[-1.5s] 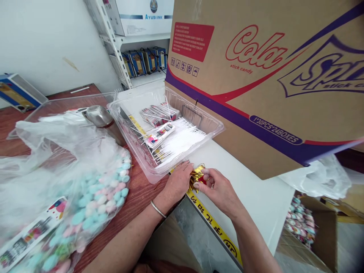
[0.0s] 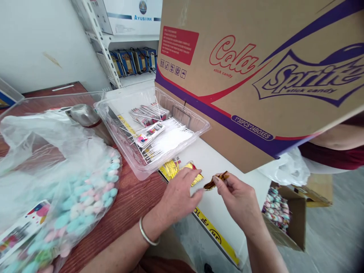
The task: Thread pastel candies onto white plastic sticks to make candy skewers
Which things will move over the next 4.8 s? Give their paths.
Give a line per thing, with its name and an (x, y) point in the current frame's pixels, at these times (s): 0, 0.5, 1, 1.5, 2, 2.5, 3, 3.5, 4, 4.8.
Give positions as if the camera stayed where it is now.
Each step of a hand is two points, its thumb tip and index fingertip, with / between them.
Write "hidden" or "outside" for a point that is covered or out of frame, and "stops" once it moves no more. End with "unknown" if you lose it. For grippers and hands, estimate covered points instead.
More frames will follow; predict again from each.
bunch of gold twist ties: (216, 180) (211, 195) (208, 196) (212, 196) (200, 196) (178, 200) (166, 196) (157, 188) (145, 183) (135, 187)
left hand: (198, 189)/(202, 172) (211, 199)/(214, 202) (211, 199)/(216, 199) (210, 205)/(211, 212) (197, 197)/(200, 203) (172, 205)/(173, 211) (160, 197)/(165, 197) (151, 191)/(157, 193) (139, 186)/(145, 187) (135, 196)/(125, 179)
right hand: (213, 178)/(214, 186) (208, 195)/(207, 198) (210, 201)/(215, 182) (208, 199)/(204, 186) (201, 193)/(194, 181) (177, 206)/(178, 212) (171, 192)/(169, 198) (161, 189)/(159, 192) (148, 186)/(149, 186) (166, 186)/(167, 190)

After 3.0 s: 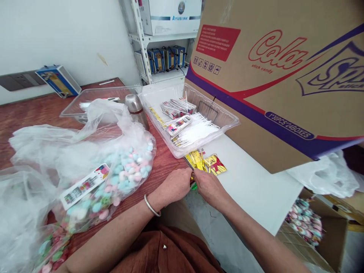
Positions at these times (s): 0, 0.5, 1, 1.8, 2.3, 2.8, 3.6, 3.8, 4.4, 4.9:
bunch of gold twist ties: (192, 178) (183, 171) (173, 165) (165, 167) stops
left hand: (188, 177)/(191, 179) (179, 172)/(183, 175) (169, 167)/(172, 169) (165, 175)/(158, 159) (158, 180)/(158, 164) (94, 200)/(97, 194) (102, 240)/(106, 231) (102, 225)/(110, 216) (101, 189)/(104, 182) (68, 177)/(78, 176)
right hand: (196, 176)/(194, 181) (188, 172)/(185, 175) (177, 167)/(176, 168) (192, 170)/(192, 174) (174, 171)/(171, 164) (126, 180)/(124, 174) (100, 172)/(102, 169) (101, 173)/(99, 170) (98, 166)/(91, 164) (80, 174)/(92, 172)

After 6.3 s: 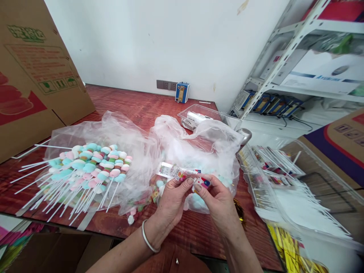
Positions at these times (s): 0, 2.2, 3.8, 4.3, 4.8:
printed clear candy wrapper: (191, 178) (145, 226) (153, 173) (165, 178) (170, 180)
left hand: (194, 179)/(194, 175) (134, 216)/(140, 218) (152, 166)/(152, 170) (171, 174)/(170, 175) (173, 167)/(174, 173)

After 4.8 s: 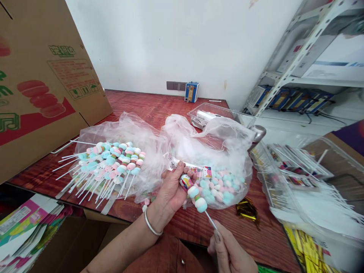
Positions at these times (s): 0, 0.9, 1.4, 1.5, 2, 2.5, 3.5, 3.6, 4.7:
printed clear candy wrapper: (181, 174) (192, 177) (195, 173) (195, 173) (202, 182) (206, 181) (213, 181) (215, 186) (247, 204)
pastel candy skewer: (195, 196) (200, 193) (200, 185) (200, 184) (204, 185) (206, 181) (214, 184) (216, 190) (245, 209)
left hand: (184, 162)/(184, 167) (192, 163)/(197, 172) (196, 161)/(201, 168) (197, 159)/(203, 168) (205, 167)/(207, 167) (213, 175)/(213, 181) (223, 201)/(220, 205) (225, 211)/(221, 215) (245, 223)/(245, 225)
right hand: (215, 239)/(208, 220) (211, 218)/(203, 228) (208, 211)/(205, 208) (207, 209)/(205, 211) (211, 195)/(205, 198) (212, 197)/(208, 189) (222, 204)/(216, 213) (223, 210)/(217, 223) (267, 226)/(261, 225)

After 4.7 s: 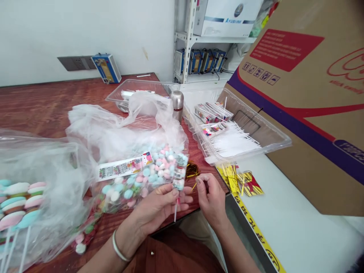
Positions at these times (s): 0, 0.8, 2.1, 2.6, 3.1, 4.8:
printed clear candy wrapper: (180, 173) (190, 217) (180, 168) (181, 166) (172, 187) hidden
pastel candy skewer: (179, 178) (187, 215) (179, 170) (180, 168) (174, 187) hidden
single gold twist tie: (195, 185) hidden (169, 180) (171, 180) (182, 183) hidden
left hand: (180, 192)/(183, 192) (164, 204)/(176, 198) (169, 181)/(170, 182) (168, 184)/(173, 179) (166, 191)/(178, 199) unknown
right hand: (200, 179)/(197, 181) (181, 195)/(184, 202) (173, 183)/(173, 190) (174, 182)/(173, 188) (181, 188)/(183, 195) (197, 172)/(195, 171)

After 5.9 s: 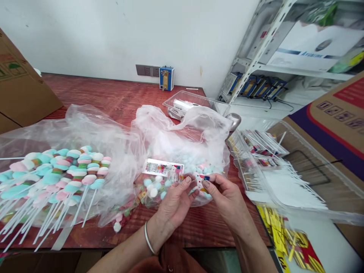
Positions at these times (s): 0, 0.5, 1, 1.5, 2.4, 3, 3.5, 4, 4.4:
printed clear candy wrapper: (192, 180) (192, 183) (189, 185) (190, 186) (183, 185) stops
left hand: (190, 178)/(189, 175) (196, 179)/(195, 179) (198, 181)/(192, 184) (192, 178)/(189, 180) (195, 183)/(187, 183) stops
right hand: (203, 181)/(203, 186) (210, 185)/(212, 199) (210, 189)/(209, 204) (212, 200)/(211, 192) (237, 214)/(231, 207) (241, 208)/(235, 206) (240, 210)/(232, 203) (242, 208)/(234, 206) (234, 216)/(232, 218)

